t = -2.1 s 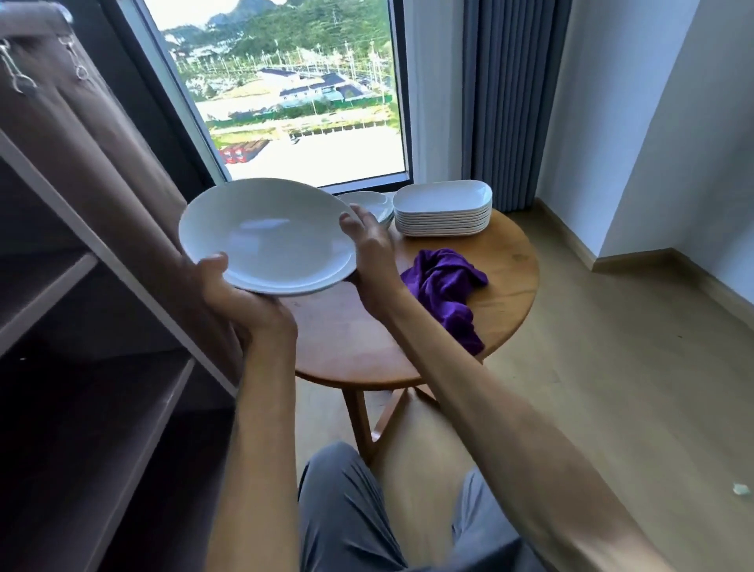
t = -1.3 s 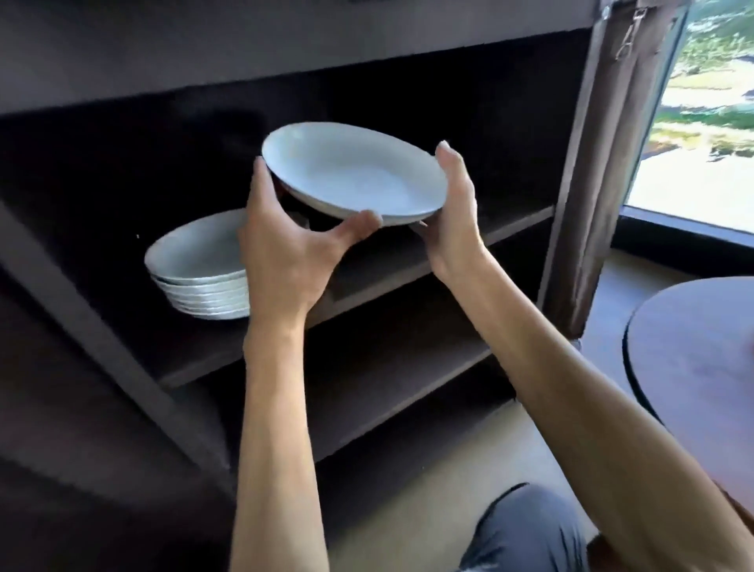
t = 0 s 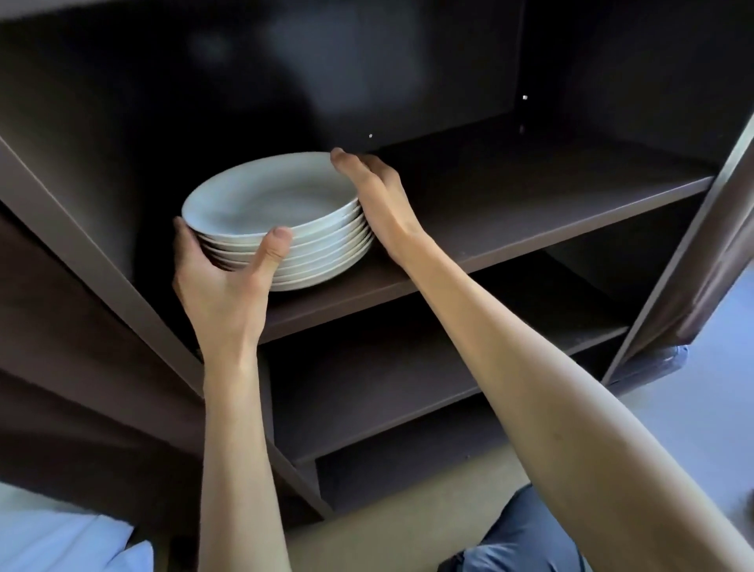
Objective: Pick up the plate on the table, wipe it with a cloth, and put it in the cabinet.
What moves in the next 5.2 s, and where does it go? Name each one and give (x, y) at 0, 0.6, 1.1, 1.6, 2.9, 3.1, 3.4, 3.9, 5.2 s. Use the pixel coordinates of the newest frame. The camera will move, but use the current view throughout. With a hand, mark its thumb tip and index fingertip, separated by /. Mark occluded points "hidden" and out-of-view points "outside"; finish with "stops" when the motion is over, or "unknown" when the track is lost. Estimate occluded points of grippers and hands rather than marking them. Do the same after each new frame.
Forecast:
round white plate: (271, 196) (344, 192) hidden hidden hidden hidden hidden hidden hidden
right hand: (330, 153)/(336, 162) (597, 265)/(598, 244) outside outside outside outside outside outside outside

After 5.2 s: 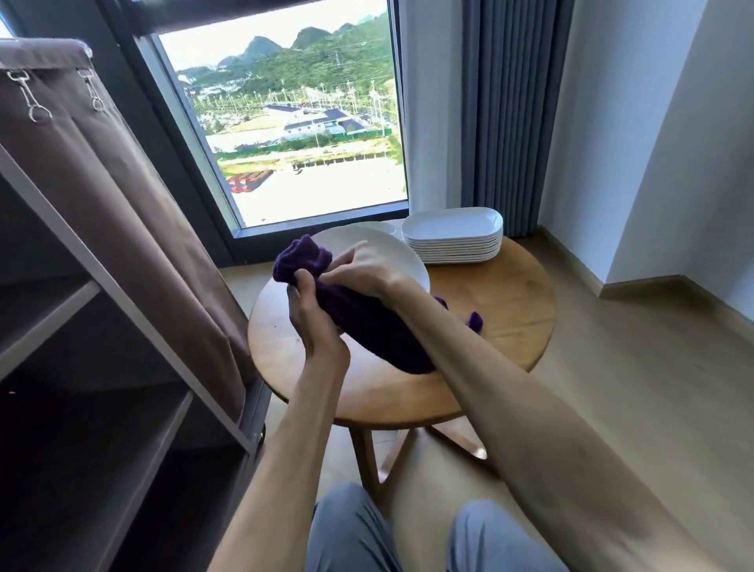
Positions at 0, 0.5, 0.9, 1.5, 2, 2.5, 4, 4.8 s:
round white plate: (371, 257) (347, 294) (360, 305) (352, 274) (346, 303) (354, 254) (338, 283) (328, 293)
purple cloth: (365, 316) (405, 340) (376, 291) (396, 341) (402, 334) (357, 311) (400, 341) (405, 311)
left hand: (304, 269)/(321, 267) (310, 277)/(291, 264) (326, 247)/(323, 235) (306, 270)/(322, 274) (312, 297)/(331, 289) (283, 257)/(325, 252) (296, 278)/(311, 276) (293, 302)/(299, 297)
right hand: (322, 280)/(321, 286) (399, 303)/(400, 289) (350, 255)/(340, 250) (370, 321)/(371, 317) (390, 298)/(400, 296) (320, 289)/(315, 288) (367, 325)/(374, 316) (355, 253)/(365, 249)

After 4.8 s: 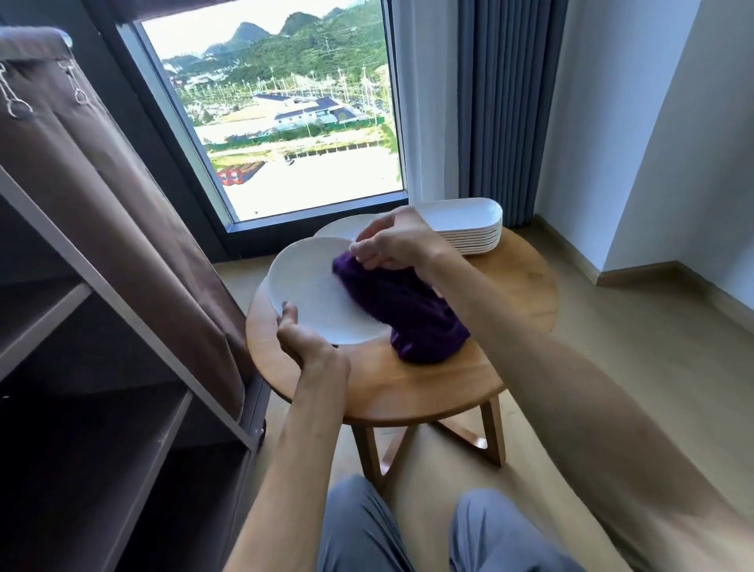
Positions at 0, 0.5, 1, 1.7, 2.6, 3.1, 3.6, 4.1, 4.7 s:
round white plate: (328, 290) (339, 259) (352, 234) (362, 211) (360, 235) (355, 249) (366, 313) (360, 290) (367, 264)
purple cloth: (406, 307) (399, 265) (399, 271) (394, 267) (399, 284) (413, 262) (404, 263) (424, 257) (422, 296)
left hand: (292, 299)/(297, 294) (288, 267)/(294, 254) (316, 251)/(311, 209) (355, 271)/(343, 246) (345, 265)/(295, 210) (316, 267)/(293, 233) (329, 285)/(346, 260) (313, 270)/(317, 247) (352, 299)/(361, 285)
right hand: (354, 249)/(365, 244) (376, 268)/(382, 258) (382, 243)/(384, 245) (369, 253)/(366, 256) (388, 249)/(387, 255) (397, 239)/(404, 232) (361, 268)/(395, 243) (369, 222)/(351, 220) (408, 206)/(403, 253)

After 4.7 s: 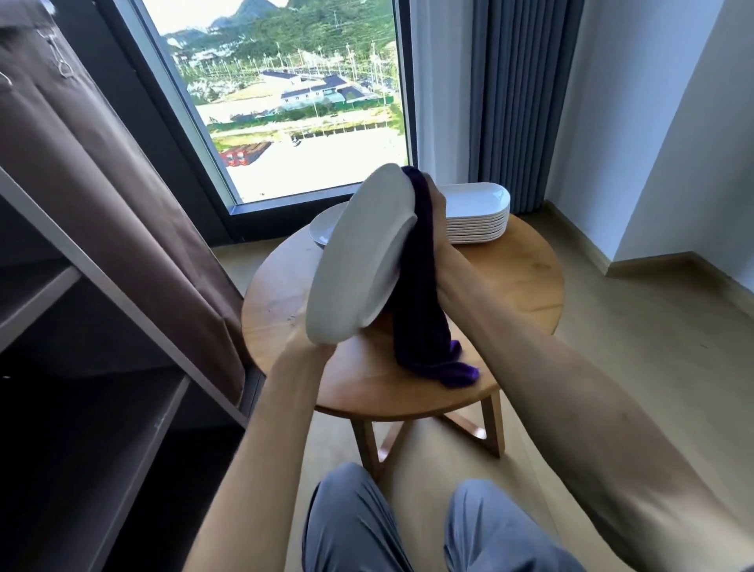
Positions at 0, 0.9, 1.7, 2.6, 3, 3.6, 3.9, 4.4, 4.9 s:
round white plate: (363, 254) (361, 261) (361, 284) (352, 269) (367, 295) (334, 281) (348, 286) (352, 268) (392, 229)
purple cloth: (419, 289) (428, 294) (381, 257) (418, 293) (371, 265) (371, 255) (370, 239) (404, 275) (404, 275)
left hand: (348, 290)/(356, 275) (321, 250)/(334, 227) (317, 232)/(352, 217) (320, 244)/(362, 222) (312, 248)/(347, 225) (283, 257)/(319, 235) (295, 268)/(327, 238) (338, 244)/(375, 235) (348, 243)/(299, 225)
right hand: (407, 192)/(400, 243) (394, 180)/(388, 207) (337, 230)/(317, 223) (367, 195)/(354, 208) (337, 238)/(317, 238) (396, 256)/(394, 231) (416, 218)/(397, 236) (377, 198)/(364, 219) (429, 196)/(395, 199)

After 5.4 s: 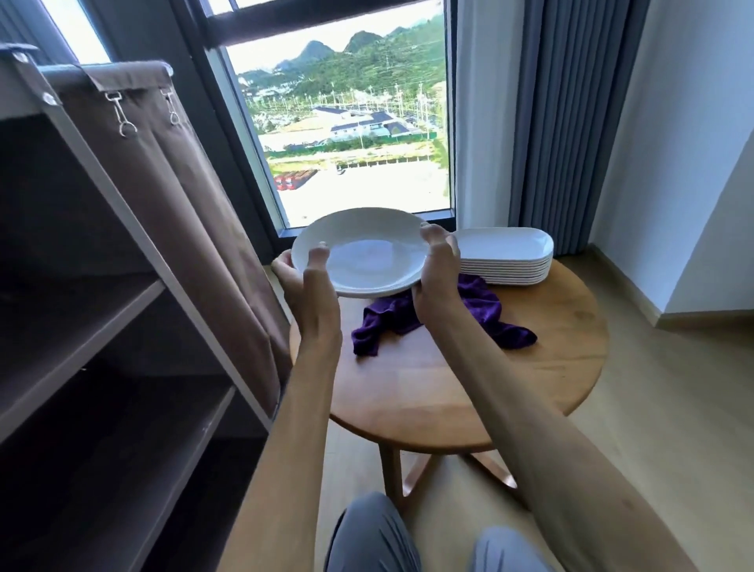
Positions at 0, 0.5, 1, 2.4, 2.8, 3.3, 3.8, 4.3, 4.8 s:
round white plate: (363, 251) (58, 289) hidden outside hidden hidden hidden hidden hidden
round white plate: (394, 256) (394, 256) (394, 256) (394, 256) (394, 256) (394, 256) (398, 258) (396, 252) (379, 269)
purple cloth: (454, 314) (454, 314) (454, 314) (454, 314) (430, 308) (449, 332) (447, 334) (445, 334) (454, 324)
left hand: (327, 246)/(302, 245) (64, 327)/outside unknown
right hand: (419, 231)/(419, 226) (163, 224)/(144, 248) outside (70, 334)/(50, 348) (461, 307)/(466, 298) (451, 313)/(455, 296) (458, 310)/(463, 293) (454, 292)/(466, 284) (486, 246)/(482, 260)

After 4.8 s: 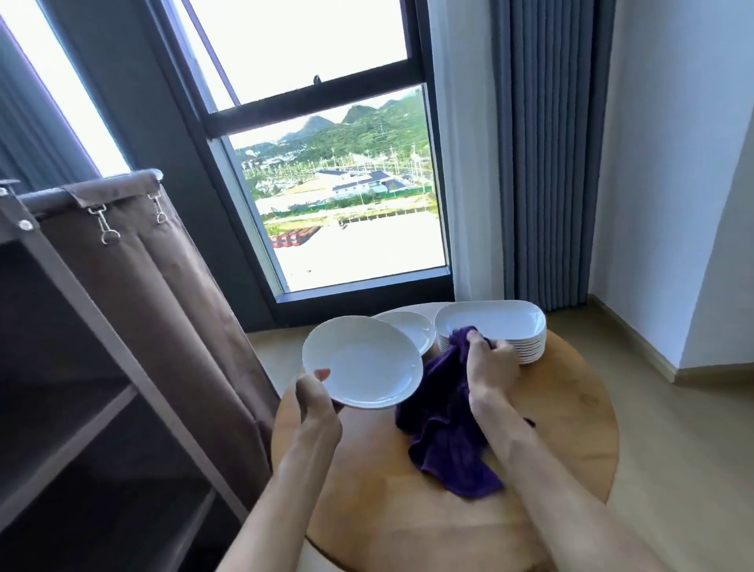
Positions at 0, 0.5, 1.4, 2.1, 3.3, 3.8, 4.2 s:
round white plate: (362, 361) (350, 379) (390, 357) (380, 352) (383, 380) (374, 339) (365, 389)
purple cloth: (448, 413) (402, 442) (424, 445) (423, 426) (423, 413) (368, 447) (382, 423)
left hand: (321, 376)/(331, 369) (320, 406)/(335, 389) (360, 370)/(355, 334) (387, 414)/(357, 329) (357, 417)/(368, 362) (321, 328)/(347, 320) (323, 349)/(353, 339)
right hand: (471, 333)/(469, 346) (371, 398)/(434, 367) (411, 375)/(419, 377) (404, 363)/(415, 362) (422, 359)/(437, 345) (328, 361)/(333, 346) (361, 322)/(393, 301)

